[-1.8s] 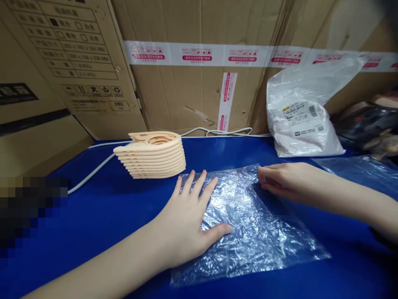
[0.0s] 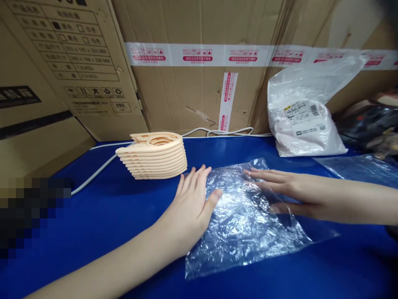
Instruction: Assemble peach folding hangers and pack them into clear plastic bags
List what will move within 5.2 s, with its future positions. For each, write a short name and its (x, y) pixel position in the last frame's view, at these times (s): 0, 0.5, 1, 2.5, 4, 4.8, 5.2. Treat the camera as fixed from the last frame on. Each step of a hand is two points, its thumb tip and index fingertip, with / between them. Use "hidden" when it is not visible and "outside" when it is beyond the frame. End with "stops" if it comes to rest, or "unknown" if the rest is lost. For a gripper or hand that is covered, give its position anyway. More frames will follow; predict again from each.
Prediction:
clear plastic bag: (246, 218) (238, 216) (237, 219) (239, 234) (239, 234) (237, 221) (238, 223)
peach folding hanger: (154, 141) (154, 141) (151, 141) (236, 184) (234, 183) (293, 167) (270, 190)
left hand: (221, 190)/(211, 171) (166, 151)/(164, 122) (143, 142)/(146, 128) (219, 200)/(226, 158) (222, 203)/(234, 162) (224, 265)/(221, 169) (227, 276)/(220, 180)
right hand: (270, 211)/(242, 185) (275, 223)/(255, 195) (274, 228)/(255, 196) (263, 182)/(268, 195) (254, 198)/(245, 157) (299, 170)/(278, 145) (282, 203)/(255, 167)

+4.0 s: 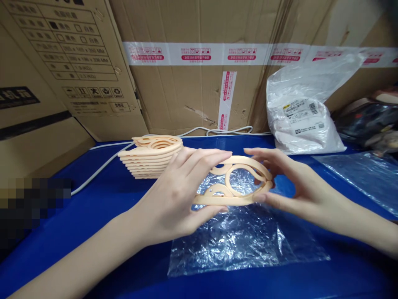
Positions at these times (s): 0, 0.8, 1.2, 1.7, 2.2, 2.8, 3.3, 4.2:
clear plastic bag: (236, 228) (236, 218) (237, 220) (237, 221) (235, 215) (233, 211) (234, 226) (236, 227)
peach folding hanger: (233, 181) (291, 165) (269, 188) (255, 195) (237, 190) (214, 188) (218, 189) (213, 190)
left hand: (221, 201)/(232, 160) (223, 261)/(220, 167) (226, 271)/(219, 178) (234, 290)/(243, 204) (251, 283)/(267, 240) (255, 290)/(268, 237) (214, 206)/(210, 172) (214, 207)/(213, 172)
right hand: (253, 196)/(244, 155) (297, 168)/(277, 143) (280, 200)/(254, 166) (282, 211)/(255, 177) (257, 200)/(240, 168) (240, 191)/(230, 165) (246, 193)/(234, 166) (238, 189)/(231, 169)

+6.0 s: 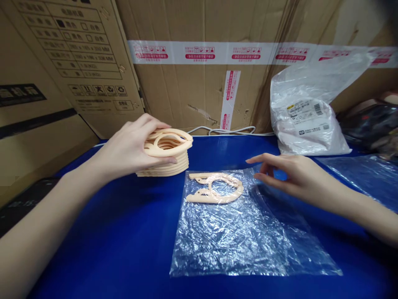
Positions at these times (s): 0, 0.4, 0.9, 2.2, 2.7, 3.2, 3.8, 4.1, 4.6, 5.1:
clear plastic bag: (238, 224) (238, 224) (238, 224) (238, 224) (242, 224) (240, 223) (241, 223) (241, 223) (241, 220) (241, 214)
peach folding hanger: (163, 142) (236, 196) (220, 187) (233, 201) (301, 185) (259, 225) (236, 231) (229, 232) (224, 230) (222, 219)
left hand: (176, 151)/(171, 132) (245, 220)/(234, 163) (211, 209)/(214, 160) (228, 233)/(228, 163) (188, 271)/(204, 183) (198, 274)/(206, 183) (199, 270)/(202, 178) (201, 266)/(203, 178) (200, 257)/(202, 175) (190, 189)/(191, 137)
right hand: (258, 175)/(248, 164) (252, 188)/(258, 179) (241, 176)/(249, 172) (248, 224)/(232, 174) (311, 190)/(285, 161) (280, 243)/(245, 192) (276, 242)/(241, 183) (264, 231)/(235, 184) (259, 220)/(236, 179) (270, 212)/(246, 173)

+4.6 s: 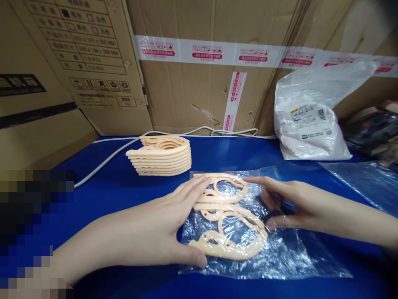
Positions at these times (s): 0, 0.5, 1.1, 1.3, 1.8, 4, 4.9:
peach folding hanger: (229, 233) (227, 224) stops
peach folding hanger: (161, 145) (161, 145) (161, 145) (161, 144) (233, 192) (302, 190) (291, 195)
left hand: (207, 261)/(207, 175) (197, 190)/(199, 136) (164, 153)/(156, 128) (163, 154)/(158, 128) (233, 224)/(227, 159) (204, 192)/(206, 194) (203, 193)/(206, 195)
right hand: (266, 223)/(241, 180) (276, 216)/(251, 175) (280, 222)/(252, 178) (280, 219)/(253, 177) (274, 188)/(262, 172) (314, 200)/(291, 169) (302, 207)/(273, 176)

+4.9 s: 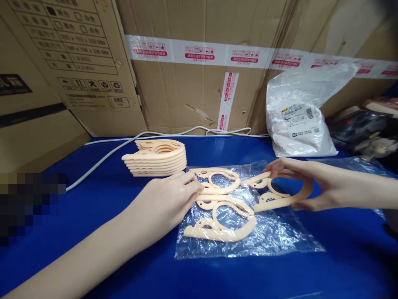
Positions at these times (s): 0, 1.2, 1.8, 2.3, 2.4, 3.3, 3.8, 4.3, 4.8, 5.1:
peach folding hanger: (280, 190) (224, 183) (215, 180) stops
left hand: (197, 192)/(201, 194) (182, 191)/(178, 200) (186, 195)/(183, 201) (189, 191)/(183, 198) (189, 190)/(183, 198) (189, 188)/(182, 197) (189, 166)/(204, 163) (188, 162)/(194, 172) (168, 157)/(168, 135) (155, 155)/(155, 134)
right hand: (290, 201)/(264, 173) (247, 195)/(238, 161) (242, 186)/(234, 163) (244, 188)/(233, 165) (243, 187)/(233, 166) (243, 186)/(233, 167) (246, 185)/(234, 165) (245, 185)/(234, 165) (247, 183)/(233, 166) (249, 182)/(235, 161)

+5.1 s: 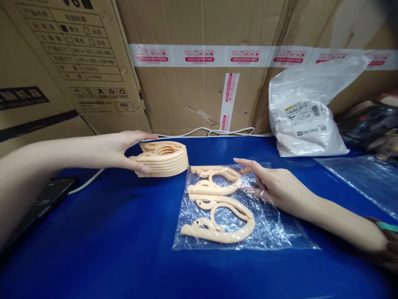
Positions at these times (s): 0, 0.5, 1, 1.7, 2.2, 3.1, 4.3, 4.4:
peach folding hanger: (160, 150) (159, 150) (181, 154) (248, 179) (295, 200) (227, 217) (219, 217) (219, 217)
left hand: (156, 156)/(157, 137) (156, 155)/(159, 138) (180, 169)/(180, 137) (221, 212)/(221, 163) (175, 234)/(169, 234) (180, 227)/(176, 239) (171, 202)/(172, 197) (173, 199)/(176, 192)
right hand: (248, 183)/(235, 161) (251, 181)/(236, 165) (272, 172)/(259, 147) (265, 197)/(259, 149) (300, 208)/(289, 171) (265, 231)/(246, 186) (264, 194)/(246, 169) (263, 189)/(245, 167)

